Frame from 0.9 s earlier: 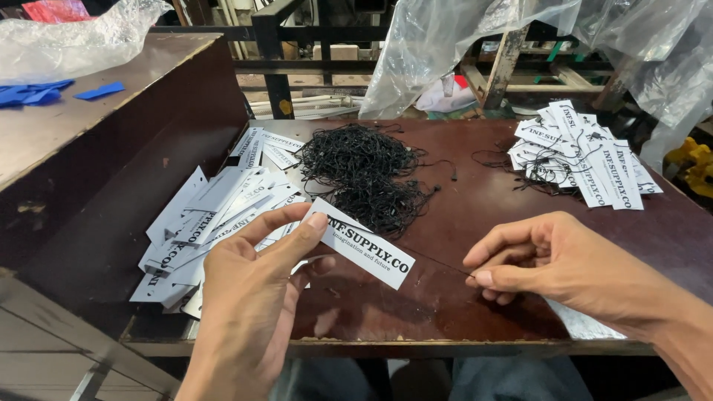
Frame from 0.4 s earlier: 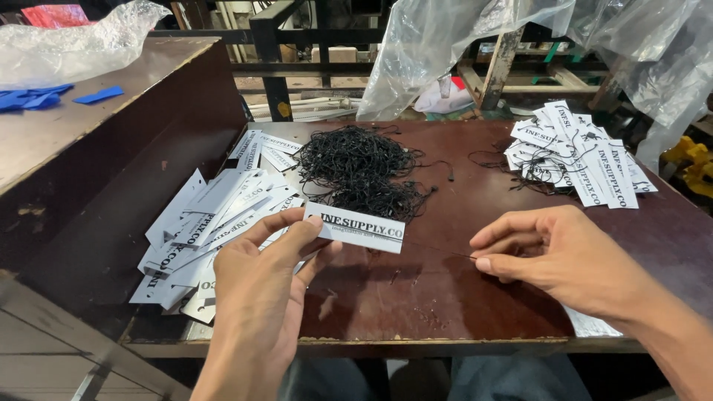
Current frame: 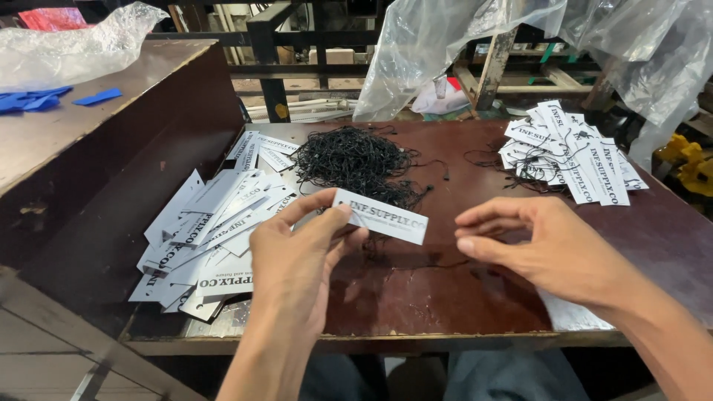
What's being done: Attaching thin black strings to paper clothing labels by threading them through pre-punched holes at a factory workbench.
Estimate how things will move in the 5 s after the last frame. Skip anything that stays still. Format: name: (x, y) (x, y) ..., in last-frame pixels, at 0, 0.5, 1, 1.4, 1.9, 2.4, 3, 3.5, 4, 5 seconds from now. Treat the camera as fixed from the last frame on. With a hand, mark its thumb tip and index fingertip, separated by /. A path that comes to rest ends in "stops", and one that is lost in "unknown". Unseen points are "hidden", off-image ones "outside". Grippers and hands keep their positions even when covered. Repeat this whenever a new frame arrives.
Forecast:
white printed clothing label: (380, 217) (436, 219) (614, 138) (613, 174) (606, 174) stops
thin black string: (373, 243) (397, 248) hidden hidden hidden hidden hidden hidden hidden hidden
white printed clothing label: hidden hidden hidden hidden hidden hidden hidden (255, 186) (291, 194) (325, 210)
thin black string: (433, 163) (433, 163) (433, 163) (433, 163) (433, 163) (433, 163) (433, 163) (432, 201) (436, 197) (464, 201)
left hand: (349, 206)/(341, 195) (402, 197)/(391, 182) (365, 219)/(361, 208) (322, 212)/(319, 203) (237, 200)/(224, 190) (212, 181)/(222, 176) (222, 214)/(188, 152) (244, 200)/(243, 186) (283, 216)/(279, 200) (327, 223)/(345, 211)
right hand: (460, 245)/(450, 233) (458, 232)/(446, 239) (628, 155)/(635, 154) (611, 165)/(622, 163) (511, 198)/(506, 193) (396, 236)/(388, 220) (456, 191)/(446, 181) (448, 193)/(433, 191) (448, 188)/(445, 185) (501, 216)/(499, 208)

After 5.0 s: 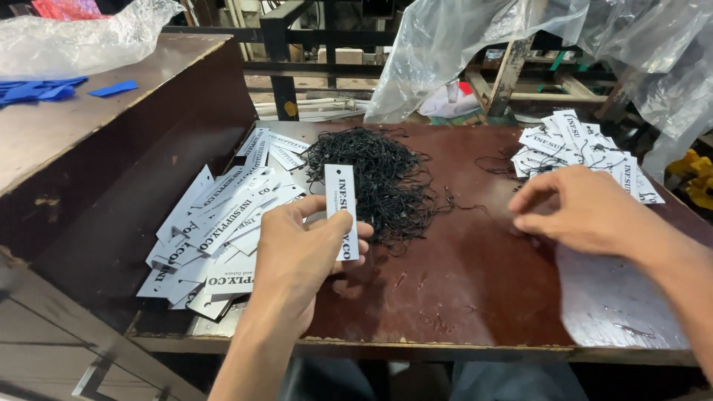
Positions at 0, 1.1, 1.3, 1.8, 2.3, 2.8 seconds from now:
white printed clothing label: (341, 212) (375, 221) (379, 229) (385, 218) (393, 222) (394, 222)
thin black string: (479, 208) (490, 223) (475, 232) (444, 231) hidden hidden
left hand: (344, 225)/(360, 213) (371, 212)/(386, 216) (382, 214)/(386, 216) (387, 202)/(394, 208) (399, 209)/(412, 217) (399, 207)/(410, 217)
right hand: (515, 225)/(513, 216) (443, 193)/(441, 182) (427, 200)/(431, 198) (419, 202)/(423, 187) (416, 196)/(416, 178) (427, 193)/(420, 169)

